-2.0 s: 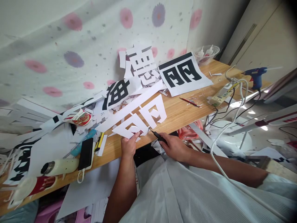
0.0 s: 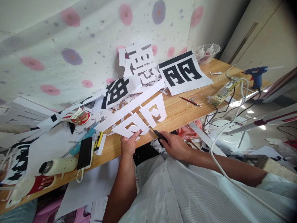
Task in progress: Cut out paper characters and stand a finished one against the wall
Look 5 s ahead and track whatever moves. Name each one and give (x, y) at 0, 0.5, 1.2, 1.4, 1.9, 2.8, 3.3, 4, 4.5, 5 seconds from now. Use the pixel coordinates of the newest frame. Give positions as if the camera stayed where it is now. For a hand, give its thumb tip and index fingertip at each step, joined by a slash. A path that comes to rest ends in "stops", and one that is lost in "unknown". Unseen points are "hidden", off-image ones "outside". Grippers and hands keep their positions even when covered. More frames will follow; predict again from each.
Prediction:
white cut-out 丽 character: (138, 115) (134, 110) (134, 111) (134, 111) (134, 112) (134, 112) (134, 112) (134, 111) (144, 116) (144, 115)
black utility knife: (160, 135) (162, 136) (160, 137) (160, 137) (160, 136) (161, 138) (165, 138) (174, 129) (183, 106) (177, 108)
right hand: (162, 141)/(158, 134) (164, 141)/(160, 136) (163, 142)/(158, 135) (163, 142)/(158, 135) (162, 142)/(158, 136) (165, 144)/(159, 137) (167, 144)/(161, 136) (173, 137)/(172, 131) (174, 117)/(176, 115) (169, 118)/(175, 116)

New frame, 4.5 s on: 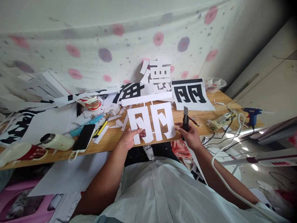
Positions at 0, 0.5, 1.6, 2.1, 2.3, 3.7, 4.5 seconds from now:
white cut-out 丽 character: (150, 118) (150, 118) (154, 130) (157, 131) stops
black utility knife: (186, 120) (180, 120) (181, 126) (182, 130) (183, 131) (201, 161) (181, 141)
left hand: (143, 129)/(142, 128) (144, 129)/(143, 128) (144, 136)/(143, 135) (144, 145)/(139, 139) (142, 145)/(139, 148) (162, 148)/(164, 150) (157, 145)/(160, 149)
right hand: (176, 127)/(178, 126) (172, 127)/(176, 127) (174, 135)/(179, 135) (177, 137)/(181, 138) (179, 138)/(183, 139) (191, 159)/(192, 149) (168, 139)/(169, 139)

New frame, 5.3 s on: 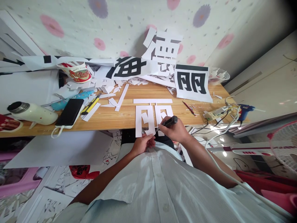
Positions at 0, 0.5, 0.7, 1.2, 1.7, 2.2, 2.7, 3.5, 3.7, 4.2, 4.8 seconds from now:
black utility knife: (169, 123) (165, 120) (164, 120) (169, 125) (170, 127) (169, 128) (169, 129) (170, 144) (169, 145) (168, 146) (168, 148)
right hand: (159, 125)/(162, 127) (156, 123)/(162, 127) (156, 123)/(164, 129) (158, 126)/(162, 128) (159, 127)/(162, 128) (159, 128)/(162, 129) (159, 128)/(162, 130) (161, 139)/(161, 137) stops

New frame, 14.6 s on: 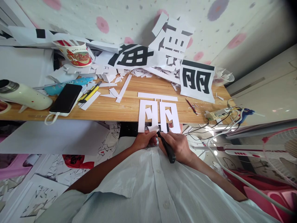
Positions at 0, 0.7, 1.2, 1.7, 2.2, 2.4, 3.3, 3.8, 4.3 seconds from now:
black utility knife: (168, 148) (170, 146) (169, 147) (169, 147) (173, 145) (180, 144) (182, 131) (176, 120) (172, 121)
right hand: (161, 139)/(160, 135) (163, 137)/(163, 137) (161, 137)/(162, 137) (161, 137)/(162, 136) (164, 138)/(164, 137) (168, 137)/(169, 135) (167, 130)/(170, 128) (164, 121)/(167, 123) (162, 124)/(164, 126)

